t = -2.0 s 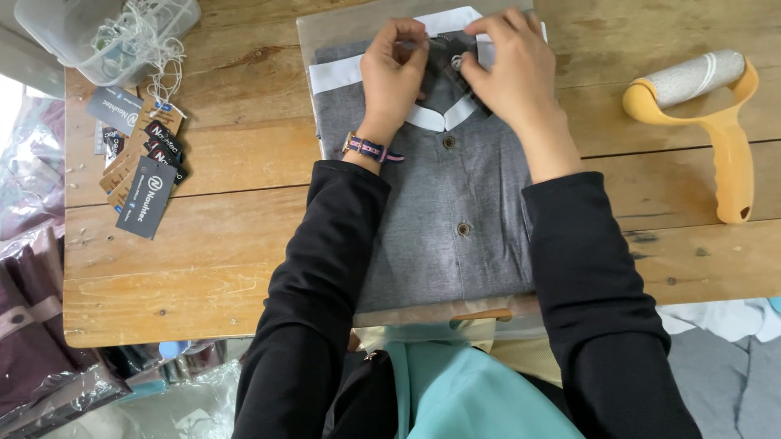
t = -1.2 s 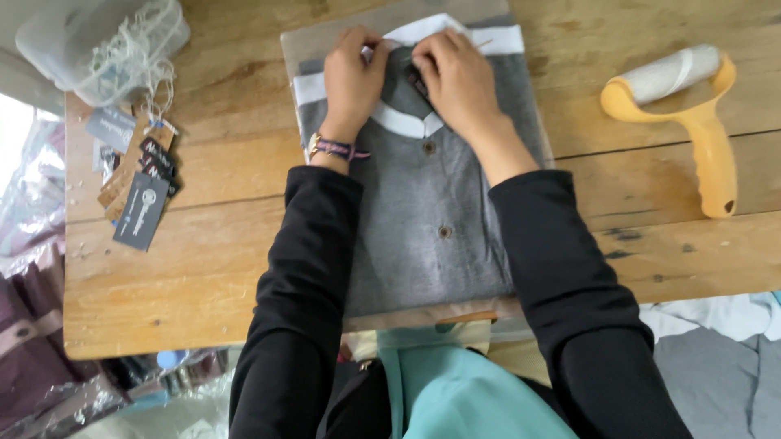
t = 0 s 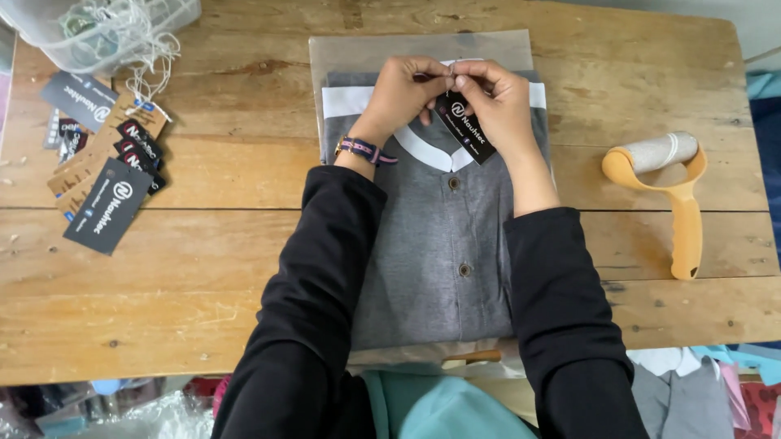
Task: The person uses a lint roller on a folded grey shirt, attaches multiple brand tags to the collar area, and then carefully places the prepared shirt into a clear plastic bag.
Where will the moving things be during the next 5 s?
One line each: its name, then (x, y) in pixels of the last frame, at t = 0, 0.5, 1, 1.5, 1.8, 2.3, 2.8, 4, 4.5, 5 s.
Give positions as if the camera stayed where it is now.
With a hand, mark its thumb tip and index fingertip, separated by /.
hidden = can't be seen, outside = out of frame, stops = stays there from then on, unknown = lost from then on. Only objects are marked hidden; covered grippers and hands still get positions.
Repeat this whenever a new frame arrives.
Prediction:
left hand: (454, 81)/(453, 87) (454, 78)/(450, 79) (451, 73)/(450, 77) (449, 84)/(443, 64) (449, 83)/(439, 62) (448, 77)/(438, 72) (444, 79)/(436, 65) (438, 86)/(447, 83) (448, 87)/(451, 89) (437, 81)/(436, 82)
right hand: (457, 79)/(453, 70) (455, 86)/(456, 76) (455, 84)/(459, 80) (460, 85)/(455, 82) (461, 85)/(452, 80) (458, 88)/(457, 88) (458, 87)/(454, 83) (461, 90)/(454, 87) (459, 88)/(453, 86) (469, 73)/(467, 69)

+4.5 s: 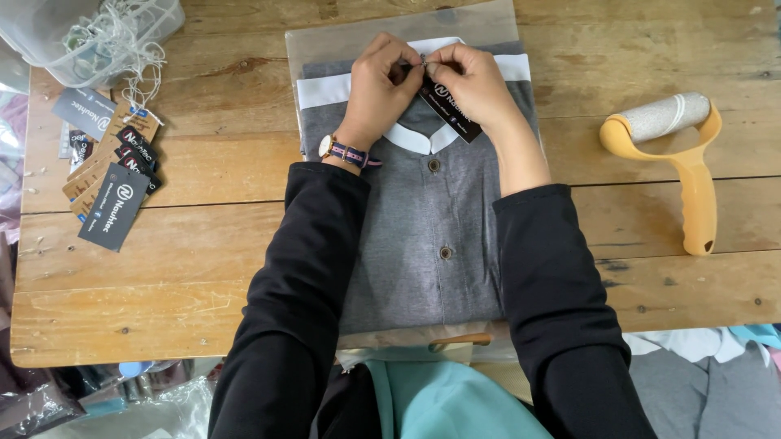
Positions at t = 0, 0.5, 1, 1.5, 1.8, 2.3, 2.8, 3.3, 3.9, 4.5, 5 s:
black brand tag: (450, 106) (445, 101) (436, 99) (431, 103) (432, 107) (440, 106) stops
left hand: (417, 66)/(419, 69) (406, 62)/(403, 63) (400, 59)/(399, 65) (401, 58)/(401, 64) (412, 55)/(407, 62) (430, 57)/(426, 61) (425, 61)/(417, 39) (428, 59)/(413, 41) (427, 68)/(413, 48) (426, 68)/(428, 67) (428, 66)/(422, 69)
right hand: (430, 67)/(424, 66) (440, 50)/(436, 46) (439, 56)/(436, 54) (429, 59)/(426, 62) (424, 78)/(421, 69) (433, 64)/(438, 57) (430, 69)/(423, 49) (425, 67)/(424, 60) (430, 63)/(432, 63) (429, 61)/(439, 49) (432, 69)/(437, 45)

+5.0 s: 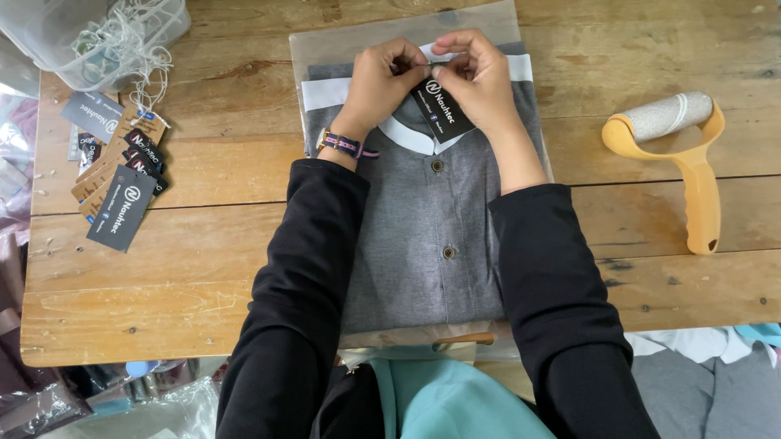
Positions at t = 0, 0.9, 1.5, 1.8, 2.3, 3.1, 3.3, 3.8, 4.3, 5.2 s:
black brand tag: (442, 106) (440, 107) (440, 108) (439, 107) (441, 108) (441, 106) (442, 105) (444, 100) (452, 90) (452, 90)
left hand: (429, 68)/(424, 71) (420, 70)/(414, 54) (413, 68)/(407, 60) (410, 65)/(411, 65) (407, 76)/(411, 64) (407, 69)/(405, 76) (403, 71)/(400, 75) (407, 64)/(399, 50) (445, 84)/(398, 11) (365, 339)/(347, 284)
right hand: (433, 71)/(438, 46) (426, 64)/(433, 60) (428, 66)/(423, 66) (429, 67)/(425, 69) (430, 65)/(429, 70) (433, 65)/(431, 61) (440, 61)/(442, 59) (447, 48)/(454, 40) (484, 50)/(477, 44) (342, 144)/(342, 140)

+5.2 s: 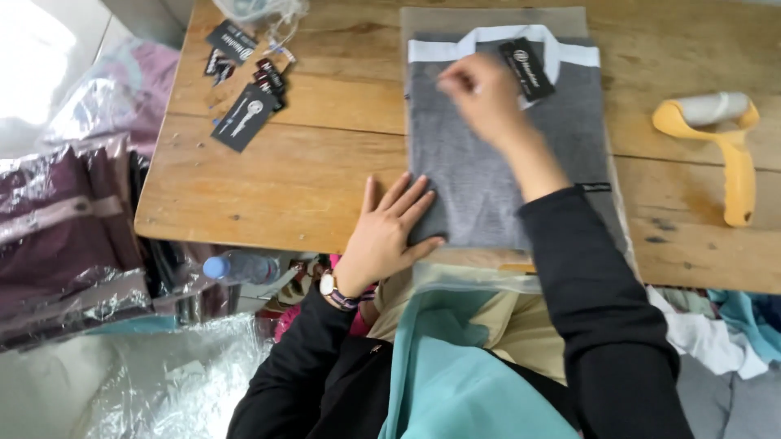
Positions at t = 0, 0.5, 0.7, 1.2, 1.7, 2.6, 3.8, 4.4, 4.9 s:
folded grey shirt with white collar: (506, 146) (506, 146) (506, 146) (500, 150) (493, 155) hidden (513, 147) (513, 158) (507, 119)
left hand: (442, 242)/(432, 193) (430, 242)/(420, 212) (429, 245)/(424, 209) (423, 83)/(428, 46) (431, 56)/(428, 34) unknown
right hand: (444, 80)/(444, 78) (306, 85)/(312, 64) (439, 100)/(443, 77) (571, 79)/(579, 35) (551, 65)/(549, 27) unknown

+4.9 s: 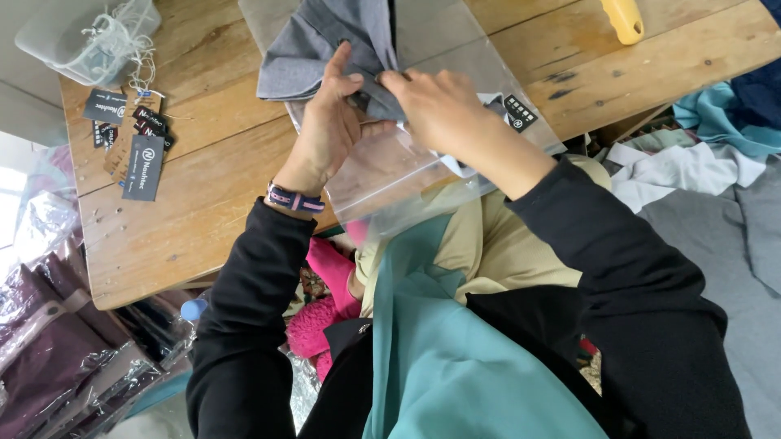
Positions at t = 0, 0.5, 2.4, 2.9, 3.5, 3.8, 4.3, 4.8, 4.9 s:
folded grey shirt with white collar: (348, 55) (485, 70) (637, 173) (556, 220) (622, 262) (544, 267) (540, 219) (499, 276) (488, 239)
clear plastic bag: (409, 91) (409, 91) (390, 113) (376, 106) (404, 108) (405, 104) (413, 90) (409, 90) (406, 86)
left hand: (357, 81)/(349, 45) (438, 220)/(430, 149) (451, 158)/(458, 159) (430, 121)/(432, 125) (465, 158)/(442, 141) (462, 157)/(436, 151) (423, 135)/(434, 122) (451, 148)/(411, 108) (440, 136)/(411, 121)
right hand: (412, 125)/(387, 80) (573, 107)/(542, 65) outside/(763, 225) (701, 300)/(638, 266) outside/(741, 328) (722, 340)/(662, 307) (675, 300)/(635, 268) (700, 297)/(629, 288) (672, 264)/(610, 254)

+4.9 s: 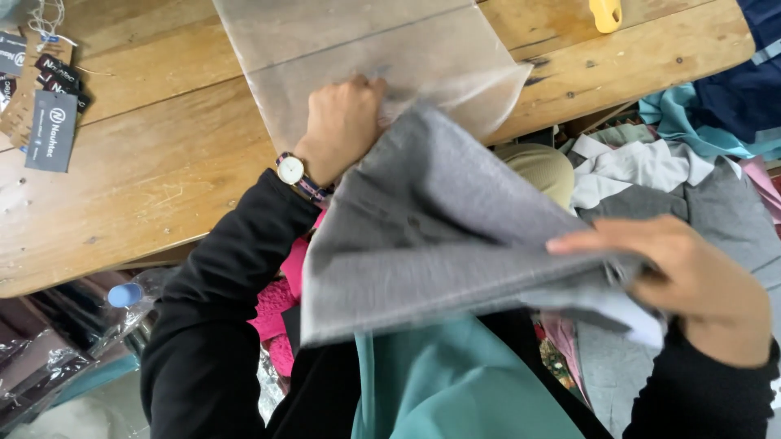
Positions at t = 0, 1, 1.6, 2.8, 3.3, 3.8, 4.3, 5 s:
folded grey shirt with white collar: (445, 232) (421, 231) (426, 234) (595, 274) (556, 188) (555, 142) (532, 127) (410, 84)
black brand tag: hidden hidden hidden hidden hidden (559, 293) (532, 279) (464, 268)
clear plastic bag: (372, 55) (405, 69) (414, 70) (407, 59) (411, 50) (427, 31) (400, 35) (353, 72)
left hand: (403, 115)/(373, 96) (405, 140)/(401, 148) (349, 63)/(362, 46) (507, 94)/(484, 61) (466, 110)/(480, 82) (473, 97)/(488, 56) (437, 118)/(477, 84) (521, 163)/(531, 179)
right hand: (622, 268)/(565, 256) (512, 229)/(449, 168) (527, 241)/(483, 205) (729, 394)/(691, 320) (661, 253)/(659, 205) (654, 208)/(652, 169) (606, 197)/(604, 161) (524, 176)/(549, 198)

